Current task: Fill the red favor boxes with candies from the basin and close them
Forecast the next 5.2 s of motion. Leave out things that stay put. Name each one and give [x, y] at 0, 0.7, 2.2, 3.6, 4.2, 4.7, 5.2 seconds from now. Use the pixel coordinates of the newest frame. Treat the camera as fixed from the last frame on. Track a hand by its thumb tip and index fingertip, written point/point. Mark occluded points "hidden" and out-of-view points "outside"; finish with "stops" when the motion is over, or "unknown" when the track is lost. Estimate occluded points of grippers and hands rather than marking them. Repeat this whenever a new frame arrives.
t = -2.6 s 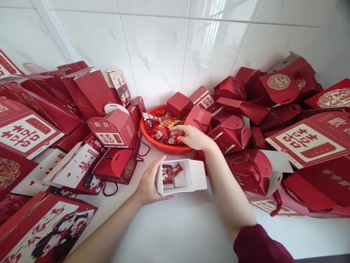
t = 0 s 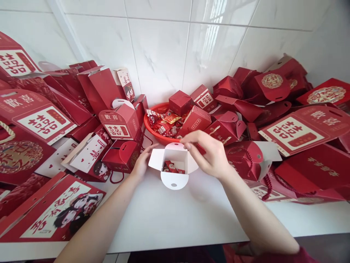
red favor box with gold emblem: [175, 166] [173, 168] [165, 164] [119, 144] [114, 140] stops
left hand: [153, 151]/[158, 145] [165, 160]/[166, 148] [167, 178]/[171, 156] [123, 140]/[122, 130] [145, 152]/[143, 139] [153, 160]/[150, 152] [178, 177]/[178, 161]
right hand: [192, 144]/[184, 144] [179, 193]/[175, 169] [193, 160]/[182, 156] [179, 181]/[173, 170] [177, 183]/[170, 171] [174, 185]/[170, 181] [238, 128]/[231, 125]

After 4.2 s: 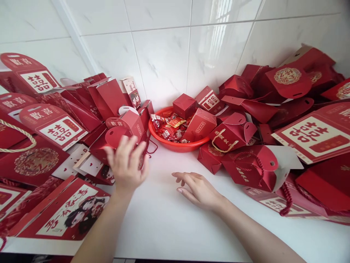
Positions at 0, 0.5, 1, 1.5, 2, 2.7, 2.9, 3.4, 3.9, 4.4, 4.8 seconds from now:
red favor box with gold rope handle: [232, 133] [232, 133] [232, 133] [228, 130] [213, 119] [176, 180] [179, 181] [173, 178] [175, 175] [170, 174] [173, 174]
left hand: [146, 157]/[144, 144] [158, 164]/[154, 157] [182, 182]/[182, 165] [181, 184]/[182, 167] [178, 180]/[180, 168] [168, 167]/[170, 154] [174, 171]/[176, 158] [164, 159]/[170, 158] [170, 171]/[172, 160] [160, 163]/[168, 175] [171, 185]/[178, 168]
right hand: [179, 190]/[172, 177] [176, 191]/[173, 187] [241, 133]/[234, 129] [235, 132]/[234, 126] [229, 132]/[223, 127] [198, 177]/[194, 170] [193, 194]/[179, 167] [186, 182]/[175, 159] [181, 156]/[189, 163] [177, 160]/[172, 149] [182, 155]/[175, 148]

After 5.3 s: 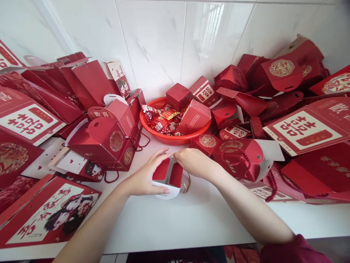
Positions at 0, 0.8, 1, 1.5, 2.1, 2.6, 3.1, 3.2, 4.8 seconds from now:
red favor box with gold rope handle: [168, 175] [163, 173] [167, 175] [161, 171] [162, 168] [164, 163] [167, 164] [166, 165] [164, 159]
left hand: [169, 193]/[172, 155] [169, 187]/[172, 157] [172, 192]/[174, 162] [164, 186]/[166, 156] [163, 186]/[161, 152] [162, 181]/[149, 149] [153, 164]/[156, 150] [151, 162]/[159, 147] [164, 170]/[154, 141]
right hand: [181, 158]/[179, 162] [167, 176]/[174, 183] [169, 176]/[180, 182] [163, 173]/[170, 177] [165, 160]/[176, 168] [177, 158]/[176, 147] [178, 156]/[174, 148] [177, 157]/[174, 149] unknown

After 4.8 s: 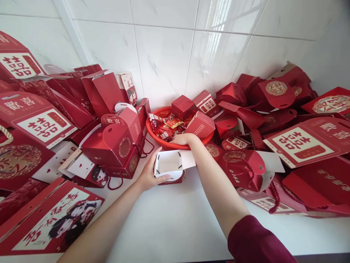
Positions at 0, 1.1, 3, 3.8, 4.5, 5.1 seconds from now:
red favor box with gold rope handle: [171, 166] [172, 168] [173, 168] [172, 168] [183, 174] [183, 174]
small dark red candy packet: hidden [173, 130] [178, 172] stops
red and white candy packet: hidden hidden hidden [173, 125] [185, 138] [180, 148]
left hand: [171, 177]/[161, 148] [173, 180]/[162, 149] [173, 178]/[162, 149] [173, 178]/[163, 149] [169, 163]/[164, 141] [180, 139]/[176, 140]

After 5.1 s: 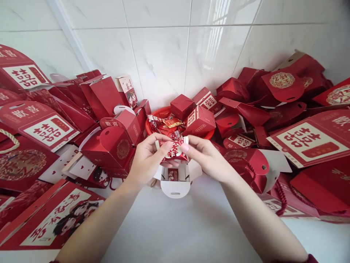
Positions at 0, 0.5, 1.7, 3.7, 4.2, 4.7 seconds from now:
red and white candy packet: [174, 150] [176, 146] [196, 139] [175, 173] stops
left hand: [171, 141]/[170, 142] [176, 153]/[173, 158] [175, 191]/[183, 158] unknown
right hand: [180, 146]/[178, 149] [179, 155]/[181, 156] [193, 144]/[195, 137] [178, 148]/[177, 145] [173, 134]/[173, 124] [181, 135]/[183, 134]

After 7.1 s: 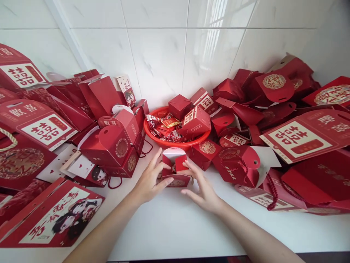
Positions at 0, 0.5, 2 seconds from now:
red favor box with gold rope handle: [175, 169] [175, 175] [152, 141]
left hand: [172, 178]/[171, 171] [172, 175]/[155, 148] [154, 153]/[152, 130]
right hand: [182, 190]/[186, 162] [186, 176]/[186, 157] [187, 179]/[184, 168]

